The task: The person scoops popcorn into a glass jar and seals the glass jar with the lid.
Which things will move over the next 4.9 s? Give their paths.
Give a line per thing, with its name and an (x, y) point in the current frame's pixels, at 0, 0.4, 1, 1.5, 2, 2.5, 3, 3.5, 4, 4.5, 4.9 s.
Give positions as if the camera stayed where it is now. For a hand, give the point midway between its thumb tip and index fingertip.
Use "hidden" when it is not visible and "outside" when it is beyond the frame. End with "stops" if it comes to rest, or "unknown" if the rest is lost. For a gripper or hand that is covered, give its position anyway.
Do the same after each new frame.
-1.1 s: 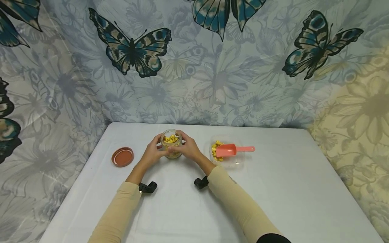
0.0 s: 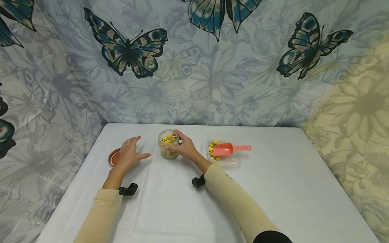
round terracotta-colored jar lid: (117, 157) (117, 157) (121, 156) (120, 157) (126, 151) (138, 146) (146, 142) (148, 140) (150, 134) (162, 132) (168, 134)
left hand: (149, 145) (137, 149) (126, 156) (123, 158) (131, 152) (142, 146) (150, 142) (152, 139) (156, 133) (167, 130) (174, 133)

